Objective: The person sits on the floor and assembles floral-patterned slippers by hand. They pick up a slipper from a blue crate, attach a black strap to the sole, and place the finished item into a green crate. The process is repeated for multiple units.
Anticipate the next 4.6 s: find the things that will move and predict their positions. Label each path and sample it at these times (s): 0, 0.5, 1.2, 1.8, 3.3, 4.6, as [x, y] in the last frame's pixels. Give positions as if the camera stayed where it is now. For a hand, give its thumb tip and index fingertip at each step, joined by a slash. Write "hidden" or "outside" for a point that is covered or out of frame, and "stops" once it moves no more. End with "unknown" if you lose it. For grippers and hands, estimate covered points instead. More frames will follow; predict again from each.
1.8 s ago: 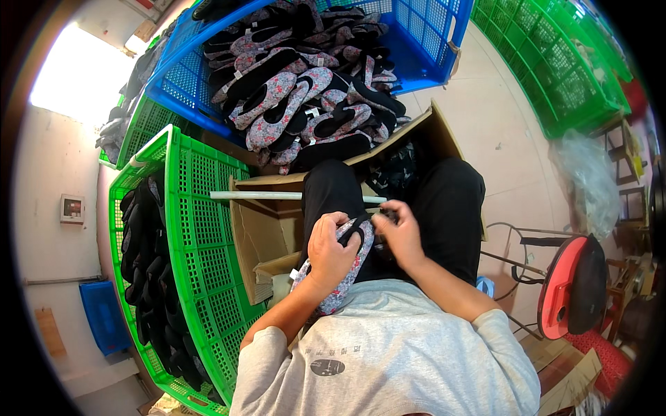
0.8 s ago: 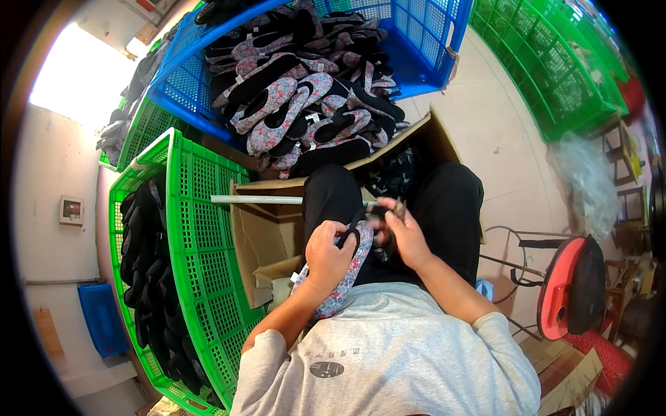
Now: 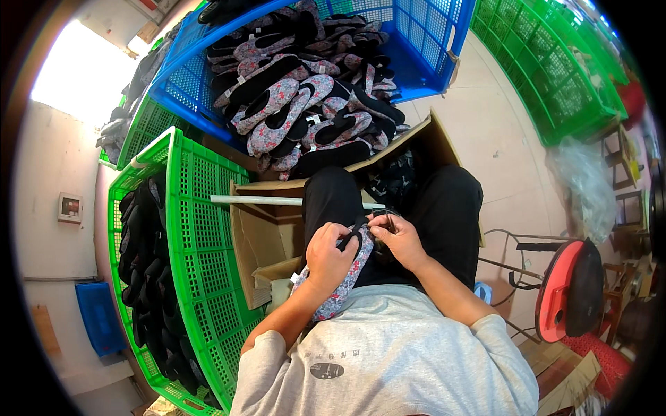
dark metal scissors: [388, 226] [392, 217] [395, 210] [405, 231] [378, 229] [396, 236]
left hand: [353, 237]/[346, 236] [357, 240]/[350, 236] [358, 239]/[357, 232] [372, 220]/[364, 224] [378, 217]/[377, 220] [355, 246]/[375, 218]
right hand: [374, 228]/[371, 227] [381, 214]/[378, 221] [370, 216]/[375, 197] [410, 221]/[397, 222] [384, 226]/[386, 234] [382, 246]/[387, 231]

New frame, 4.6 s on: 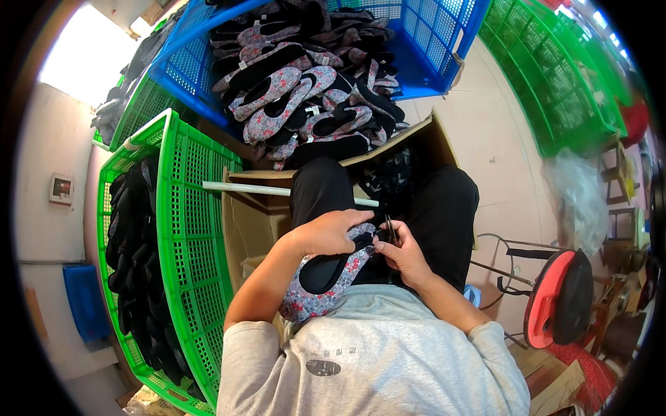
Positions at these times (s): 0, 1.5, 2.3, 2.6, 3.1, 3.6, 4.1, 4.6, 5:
floral and black slipper: [331, 270] [349, 240] [352, 263] [354, 251] [341, 248] [344, 249] [342, 247] stops
dark metal scissors: [391, 233] [381, 181] [373, 223] [363, 203] [379, 215] [381, 222] [380, 222] [380, 222] [375, 225]
left hand: [349, 241]/[371, 214] [353, 194]/[357, 170] [338, 241]/[358, 246] [348, 237]/[361, 220] [340, 197]/[333, 204] [346, 200]/[337, 202] [338, 215]/[336, 201] [322, 208]/[316, 199] [308, 218]/[302, 209]
right hand: [377, 243]/[383, 228] [380, 193]/[375, 174] [362, 243]/[359, 239] [354, 221]/[349, 217] [363, 219]/[365, 219] [361, 228]/[375, 228] [365, 225]/[376, 230] [362, 225]/[371, 230] [361, 230]/[373, 235]

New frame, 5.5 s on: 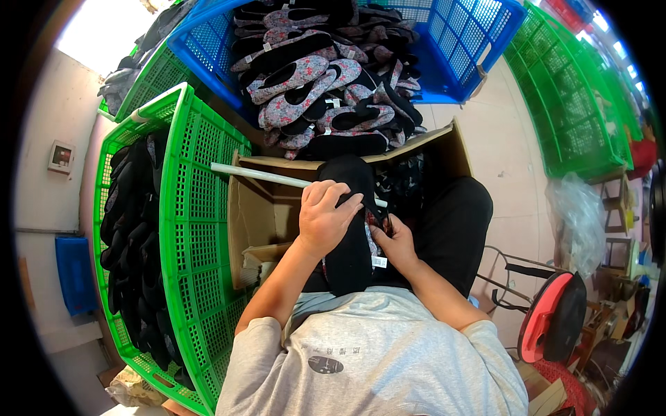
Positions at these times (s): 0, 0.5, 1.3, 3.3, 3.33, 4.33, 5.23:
floral and black slipper: [350, 245] [349, 245] [354, 255] [354, 242] [354, 242] [328, 208] [322, 205]
left hand: [356, 208]/[359, 198] [345, 199]/[344, 196] [365, 221]/[361, 214] [346, 237]/[336, 229] [345, 238]/[335, 230] [304, 206]/[307, 192] [328, 214]/[325, 206]

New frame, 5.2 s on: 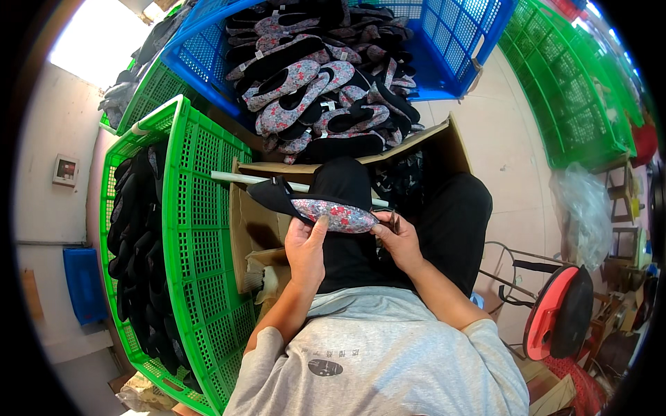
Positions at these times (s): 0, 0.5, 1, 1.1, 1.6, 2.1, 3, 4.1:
dark metal scissors: [393, 224] [400, 218] [396, 204] [390, 207] [388, 208] [384, 205] [390, 201] [433, 191]
left hand: [322, 217]/[319, 210] [331, 213]/[325, 211] [339, 210]/[330, 220] [340, 209]/[331, 219] [341, 209]/[334, 214] [343, 209]/[335, 213] [341, 210]/[335, 211] [343, 206]/[328, 221]
right hand: [375, 226]/[371, 215] [380, 220]/[377, 209] [397, 206]/[391, 193] [388, 212]/[386, 196] [380, 220]/[381, 198] [378, 218]/[377, 198] [383, 211]/[386, 190] [418, 187]/[415, 183]

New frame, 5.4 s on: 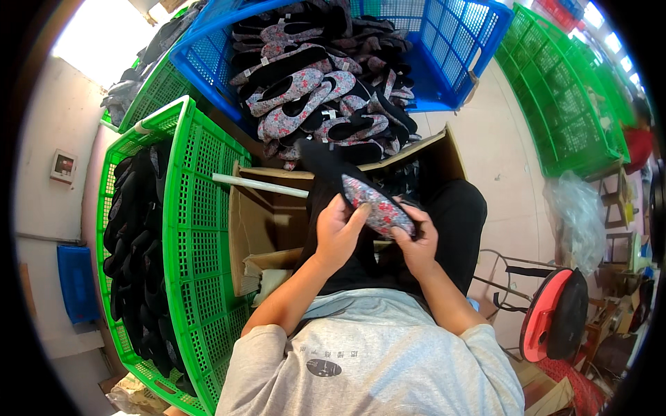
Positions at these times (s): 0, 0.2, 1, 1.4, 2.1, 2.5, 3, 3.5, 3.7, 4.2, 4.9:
floral and black slipper: [361, 194] [396, 187] [359, 226] [353, 225] [352, 213] [350, 206] [349, 206] [345, 203] [342, 203] [325, 197] [330, 195]
dark metal scissors: [412, 216] [442, 196] [372, 231] [363, 224] [364, 184] [371, 177] [372, 181] [369, 189] [365, 189] [353, 197] [357, 197]
left hand: [366, 204]/[366, 199] [389, 186]/[395, 180] [342, 222]/[346, 229] [338, 215]/[332, 218] [337, 207]/[331, 204] [344, 228]/[336, 224] [344, 228]/[340, 231] [341, 221]/[330, 232] [332, 219]/[322, 228] [300, 199]/[295, 202] [333, 220]/[325, 195]
right hand: [390, 229]/[399, 205] [417, 215]/[427, 196] [362, 248]/[368, 229] [352, 239]/[361, 225] [349, 199]/[349, 195] [352, 185]/[347, 187] [351, 187]/[350, 186] [348, 191]/[353, 189] [346, 191]/[350, 189] [328, 204]/[338, 189] [332, 207]/[340, 192]

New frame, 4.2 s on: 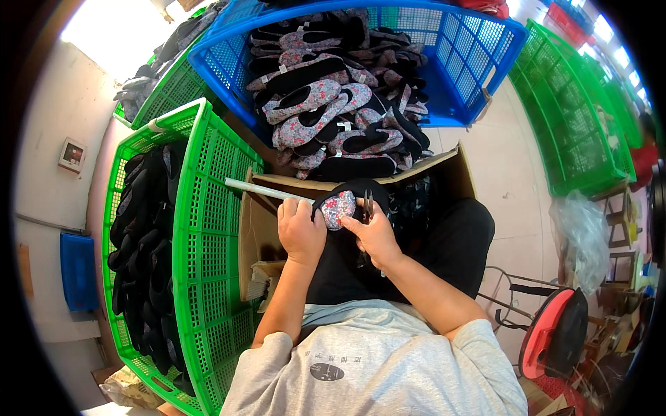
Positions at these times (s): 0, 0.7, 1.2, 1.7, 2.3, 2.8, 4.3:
floral and black slipper: [340, 210] [345, 209] [349, 211] [355, 218] [370, 213] [362, 203] [359, 192]
dark metal scissors: [367, 212] [372, 212] [375, 215] [400, 208] [391, 211] [383, 214] [382, 209]
left hand: [315, 210]/[310, 214] [346, 233]/[341, 208] [350, 237]/[344, 213] [355, 244]/[352, 222] [368, 236]/[369, 217] [364, 206]/[360, 194] [347, 188]/[344, 189]
right hand: [343, 217]/[353, 202] [346, 221]/[355, 206] [351, 223]/[359, 209] [386, 209]/[389, 194] [386, 214]/[393, 217] [382, 221]/[390, 221] [376, 214]/[384, 218]

